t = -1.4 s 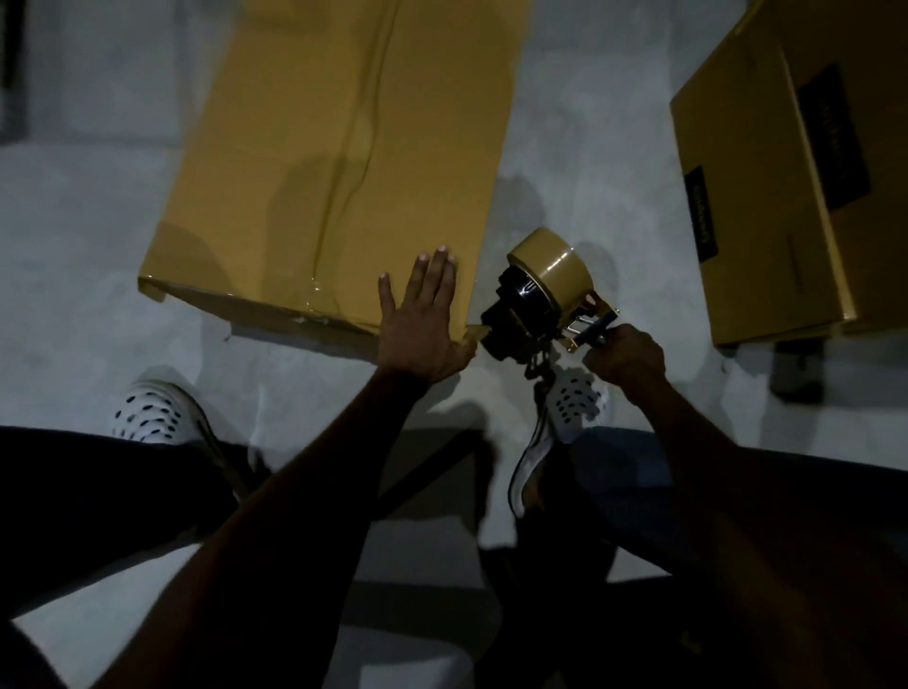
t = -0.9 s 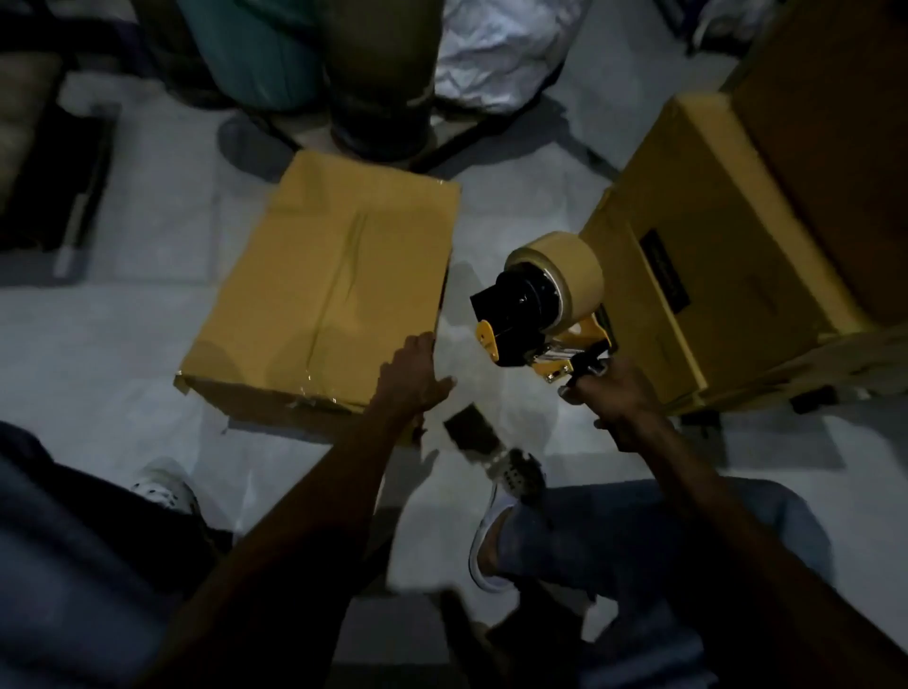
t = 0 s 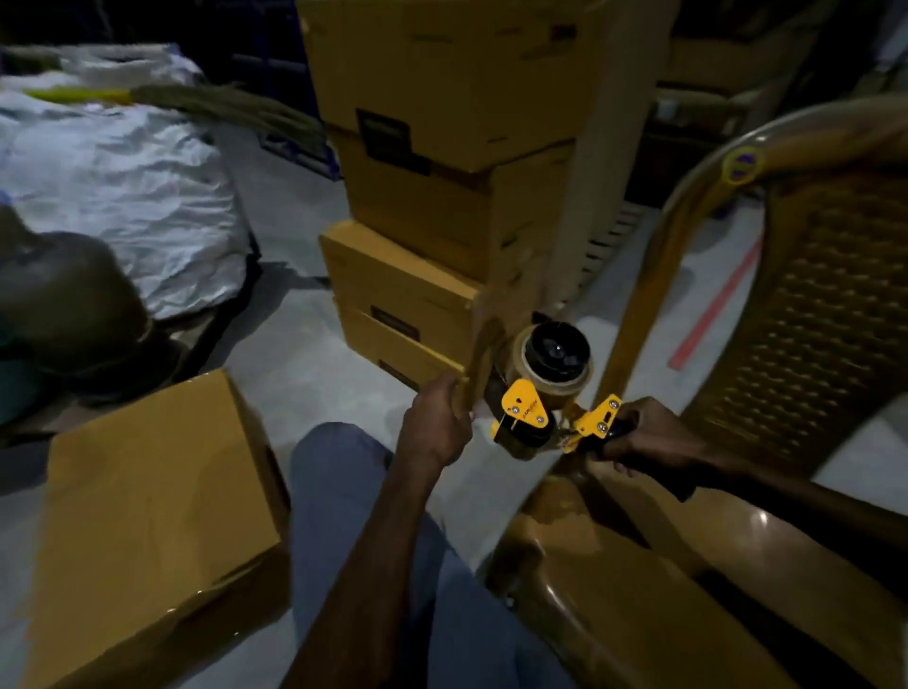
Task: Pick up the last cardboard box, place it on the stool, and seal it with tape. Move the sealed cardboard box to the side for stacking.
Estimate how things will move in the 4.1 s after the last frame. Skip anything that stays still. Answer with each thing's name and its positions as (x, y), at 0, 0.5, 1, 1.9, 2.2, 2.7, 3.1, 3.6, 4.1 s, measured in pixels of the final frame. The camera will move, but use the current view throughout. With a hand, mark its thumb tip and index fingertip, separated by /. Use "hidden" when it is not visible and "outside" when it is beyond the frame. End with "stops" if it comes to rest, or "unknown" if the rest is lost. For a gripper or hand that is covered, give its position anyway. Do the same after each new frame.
taped brown cardboard box: (149, 533) (149, 533) (149, 533) (149, 533) (149, 533) (179, 495) (224, 463) (332, 395) (343, 386)
yellow and black tape dispenser: (546, 395) (580, 468) (584, 474) hidden hidden hidden hidden hidden hidden
left hand: (470, 410)/(460, 380) (503, 496)/(498, 467) (511, 468)/(498, 440) (157, 575)/(112, 564) (115, 626)/(35, 658) (130, 609)/(117, 646) (155, 541)/(133, 561) (308, 441)/(268, 447) (369, 459)/(304, 462)
right hand: (600, 457)/(596, 453) (631, 525)/(627, 520) (644, 458)/(627, 436) (208, 505)/(223, 484) (231, 533)/(263, 497) (244, 506)/(289, 494) (270, 452)/(310, 447) (380, 376)/(407, 370) (409, 395)/(440, 372)

